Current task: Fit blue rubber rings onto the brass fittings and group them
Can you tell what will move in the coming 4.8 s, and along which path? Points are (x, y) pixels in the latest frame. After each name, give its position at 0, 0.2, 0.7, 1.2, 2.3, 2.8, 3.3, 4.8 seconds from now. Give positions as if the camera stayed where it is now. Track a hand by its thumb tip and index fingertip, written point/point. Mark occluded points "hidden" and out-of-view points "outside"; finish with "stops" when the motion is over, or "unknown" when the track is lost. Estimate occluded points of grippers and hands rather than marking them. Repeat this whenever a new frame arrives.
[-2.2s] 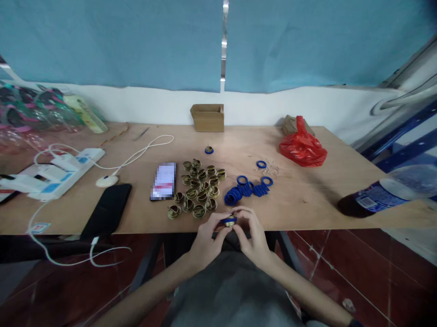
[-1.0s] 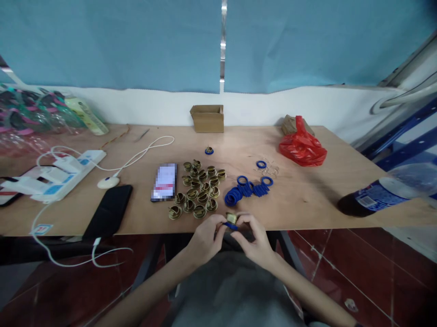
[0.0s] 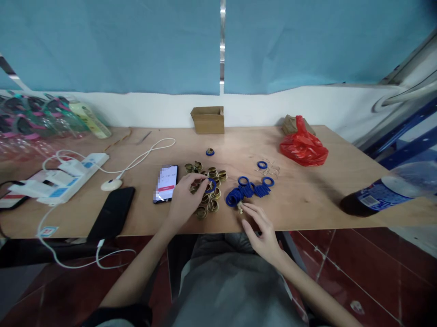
brass fitting: (241, 207) (244, 209) (250, 208) (234, 214) (236, 224) (235, 225) (237, 226) hidden
blue rubber ring: (208, 185) (228, 184) (241, 189) hidden hidden hidden hidden hidden
left hand: (207, 181)/(208, 179) (226, 177)/(228, 179) (235, 189)/(238, 188) (231, 210)/(236, 210) (237, 231)/(240, 219) (237, 231)/(241, 220) (239, 234)/(242, 221) (214, 218)/(228, 213)
right hand: (245, 220)/(240, 208) (252, 219)/(245, 210) (258, 219)/(251, 209) (245, 235)/(233, 228) (244, 223)/(243, 222) (241, 226)/(243, 238) (241, 226)/(245, 239) (232, 156)/(230, 156)

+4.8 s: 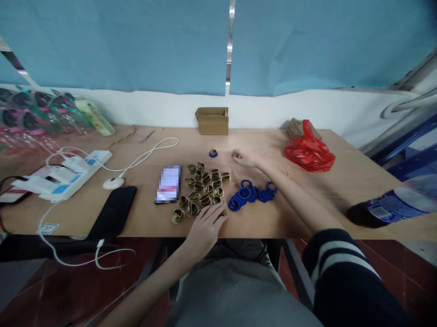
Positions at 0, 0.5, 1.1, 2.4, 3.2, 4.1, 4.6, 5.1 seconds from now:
brass fitting: (213, 152) (212, 148) (234, 225) (236, 228) (238, 224) (238, 227) stops
blue rubber ring: (213, 154) (211, 151) (231, 222) (234, 225) (241, 230) (237, 233) (238, 236) (240, 236)
left hand: (215, 222)/(229, 218) (214, 219)/(226, 216) (234, 225)/(240, 218) (229, 230)/(235, 222) (230, 233)/(239, 229) (223, 232)/(230, 231) (224, 232)/(230, 230) (228, 236)/(233, 236)
right hand: (235, 158)/(234, 158) (209, 151)/(212, 147) (243, 223)/(241, 228) (241, 230)/(238, 222) (244, 231)/(240, 226) (239, 235)/(239, 229) (237, 239)/(241, 237) (250, 229)/(241, 229)

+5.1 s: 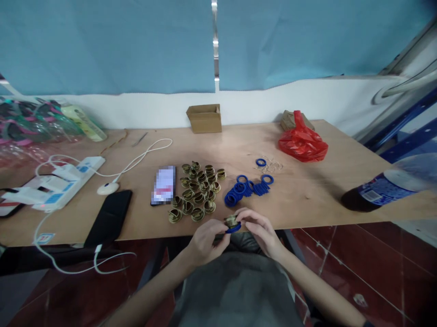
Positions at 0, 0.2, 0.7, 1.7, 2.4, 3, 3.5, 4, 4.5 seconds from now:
brass fitting: (231, 221) (231, 223) (233, 206) (231, 218) (231, 223) (234, 229) (233, 226) (236, 229) (229, 220)
blue rubber ring: (234, 229) (235, 230) (229, 220) (226, 226) (230, 221) (232, 218) (231, 215) (234, 217) (223, 205)
left hand: (225, 231)/(230, 230) (228, 233)/(233, 232) (227, 224)/(226, 214) (226, 217)/(231, 218) (228, 221)/(234, 223) (235, 234)/(236, 228) (234, 233)/(235, 225) (234, 233)/(237, 228) (224, 224)/(229, 216)
right hand: (245, 222)/(237, 223) (244, 224)/(236, 222) (245, 224)/(236, 212) (239, 241)/(226, 228) (243, 230)/(241, 224) (241, 226)/(240, 226) (239, 227)/(242, 240) (242, 225)/(249, 246) (258, 203)/(255, 205)

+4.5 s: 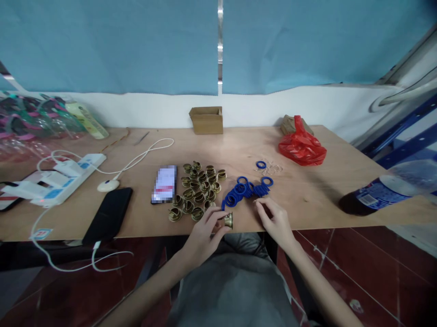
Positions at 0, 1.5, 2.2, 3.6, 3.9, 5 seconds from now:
brass fitting: (228, 220) (237, 233) (226, 217) (215, 211) stops
blue rubber ring: (223, 205) (236, 208) hidden hidden hidden hidden
blue rubber ring: (261, 164) (261, 164) (261, 164) (253, 173) (251, 183) (250, 186)
left hand: (223, 224)/(228, 216) (232, 237)/(239, 227) (222, 221)/(229, 214) (213, 217)/(223, 213) (213, 217)/(223, 213) (215, 214)/(221, 210)
right hand: (258, 204)/(254, 206) (235, 214)/(229, 202) (247, 190)/(241, 179) (256, 178)/(255, 171) (253, 190)/(251, 181) (272, 186)/(265, 185)

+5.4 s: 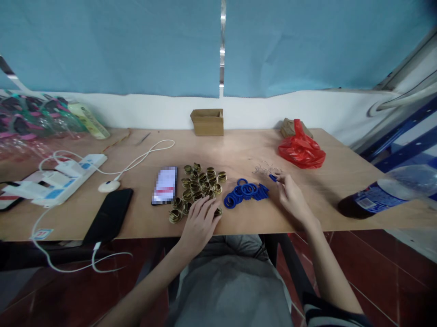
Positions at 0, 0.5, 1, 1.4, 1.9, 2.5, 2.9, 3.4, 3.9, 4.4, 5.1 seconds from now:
brass fitting: (217, 213) (226, 224) (231, 224) (231, 225) (234, 226) (231, 225) (232, 228) (233, 219) (232, 221) (227, 218) (229, 223)
blue rubber ring: (274, 178) (236, 222) (232, 225) (231, 223) (234, 225) (231, 221) (232, 225) (233, 218) (232, 219) (224, 218) (224, 224)
left hand: (218, 214)/(221, 203) (231, 229)/(231, 211) (234, 235)/(233, 215) (231, 229)/(232, 217) (225, 223)/(232, 214) (227, 221)/(232, 220) (227, 222)/(231, 228) (232, 224)/(234, 213) (232, 226)/(230, 217) (229, 224)/(229, 211) (232, 230)/(231, 213)
right hand: (277, 183)/(276, 183) (242, 214)/(237, 215) (236, 215)/(235, 216) (232, 225)/(234, 220) (242, 227)/(236, 228) (240, 222)/(236, 217) (238, 223)/(235, 227) (240, 214)/(237, 218) (238, 221)/(233, 214) (234, 227)/(230, 222) (263, 172)/(267, 170)

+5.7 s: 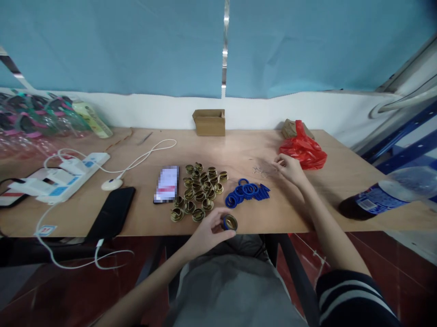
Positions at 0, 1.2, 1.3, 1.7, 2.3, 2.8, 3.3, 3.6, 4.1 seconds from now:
brass fitting: (231, 223) (230, 230) (230, 230) (231, 230) (233, 232) (233, 232) (236, 234) stops
blue rubber ring: (226, 223) (229, 229) (230, 230) (231, 230) (229, 234) (229, 232) (234, 235) stops
small metal pin: (274, 163) (237, 227) (237, 227) (236, 228) hidden hidden hidden hidden hidden
left hand: (234, 234)/(233, 216) (236, 239)/(234, 222) (237, 239)/(235, 223) (237, 240)/(234, 223) (237, 241)/(234, 227) (234, 239)/(238, 224) (237, 231)/(243, 229) stops
right hand: (270, 162)/(276, 165) (239, 223)/(240, 229) (238, 223)/(240, 229) (236, 228)/(241, 232) (233, 236)/(245, 242) (238, 228)/(240, 234) (238, 225)/(242, 235) (239, 226)/(243, 238) (242, 227)/(244, 237)

